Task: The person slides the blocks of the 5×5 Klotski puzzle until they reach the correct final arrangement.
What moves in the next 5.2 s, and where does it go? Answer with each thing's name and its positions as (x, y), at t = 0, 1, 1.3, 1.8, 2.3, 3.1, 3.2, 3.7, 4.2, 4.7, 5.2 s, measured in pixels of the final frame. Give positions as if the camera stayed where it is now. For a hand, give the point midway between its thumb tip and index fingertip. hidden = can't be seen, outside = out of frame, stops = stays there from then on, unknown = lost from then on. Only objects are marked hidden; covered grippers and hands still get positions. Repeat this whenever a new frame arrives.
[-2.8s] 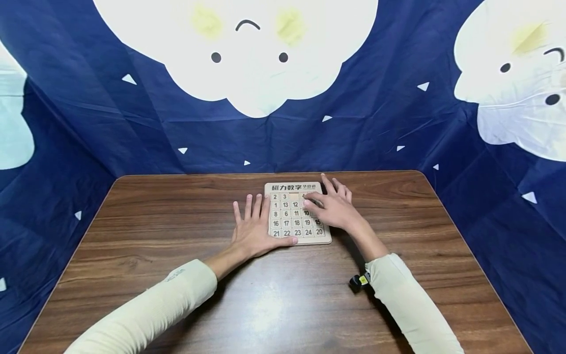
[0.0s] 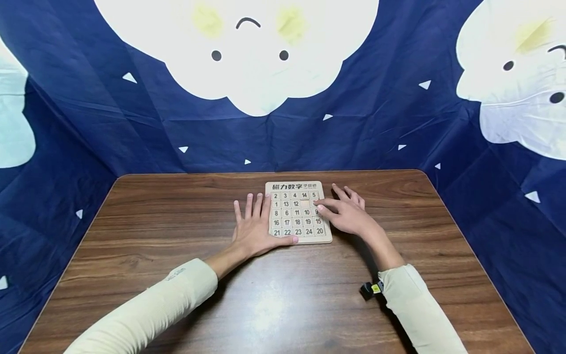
right hand: (309, 206) (302, 209) (293, 201) (298, 200) (285, 201) (284, 197) (278, 198) (276, 200) (272, 207) (270, 200) (291, 198)

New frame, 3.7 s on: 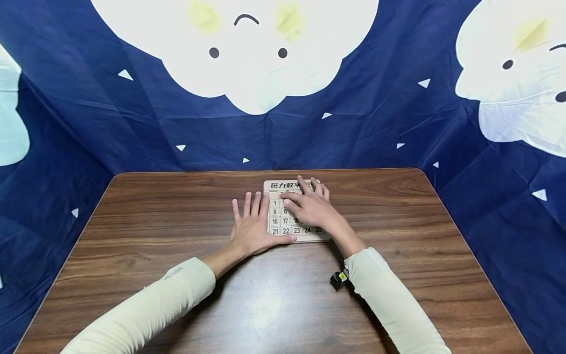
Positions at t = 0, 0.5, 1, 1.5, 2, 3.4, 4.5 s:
right hand: (275, 199) (271, 206) (269, 199) (289, 197) (273, 200) (273, 211) (274, 217)

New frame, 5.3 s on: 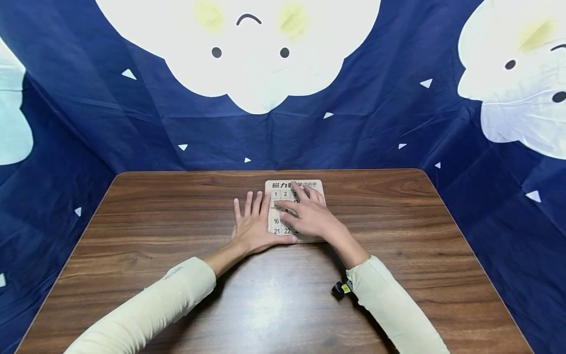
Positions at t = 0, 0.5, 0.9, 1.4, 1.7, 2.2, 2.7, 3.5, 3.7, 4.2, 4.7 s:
wooden number tile 6: (287, 206) (287, 206) (286, 202) (276, 203) stops
right hand: (271, 210) (270, 220) (281, 207) (272, 209) (284, 206) (293, 210) (282, 210) (290, 209) (294, 207) (304, 208) (305, 209)

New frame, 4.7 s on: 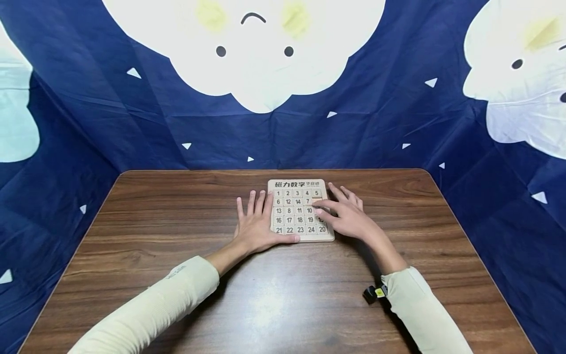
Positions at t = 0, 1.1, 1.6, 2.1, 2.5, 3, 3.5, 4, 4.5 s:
wooden number tile 11: (299, 210) (299, 210) (299, 210) (306, 210) (310, 209) hidden hidden hidden (310, 208)
right hand: (308, 209) (306, 213) (312, 213) (299, 216) (302, 213) (293, 210) (296, 209) stops

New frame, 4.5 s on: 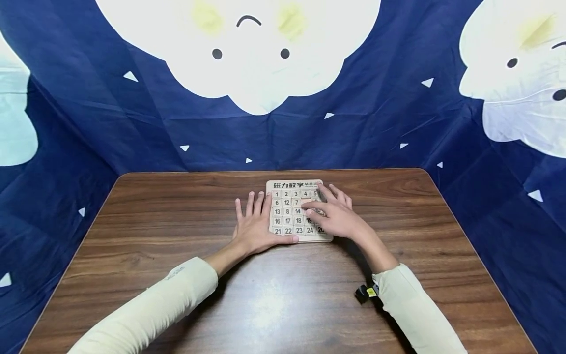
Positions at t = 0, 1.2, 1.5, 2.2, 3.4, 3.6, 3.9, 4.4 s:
wooden number tile 8: (287, 211) (287, 211) (287, 211) (296, 211) (297, 207) stops
right hand: (297, 210) (299, 214) (306, 213) (289, 217) (282, 217) (288, 209) (287, 210) (281, 211)

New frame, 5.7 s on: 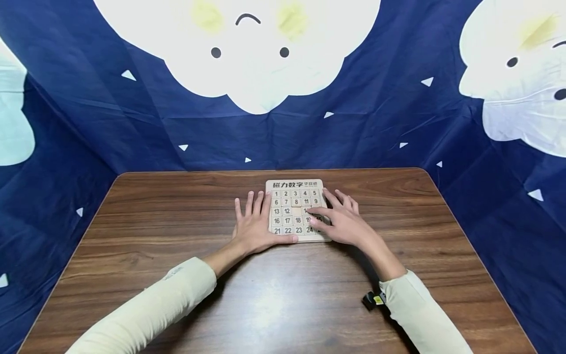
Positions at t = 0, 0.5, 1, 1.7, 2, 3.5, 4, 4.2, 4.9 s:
right hand: (301, 217) (295, 212) (299, 214) (309, 206) (302, 208) (312, 219) (307, 216) (303, 225) (308, 222)

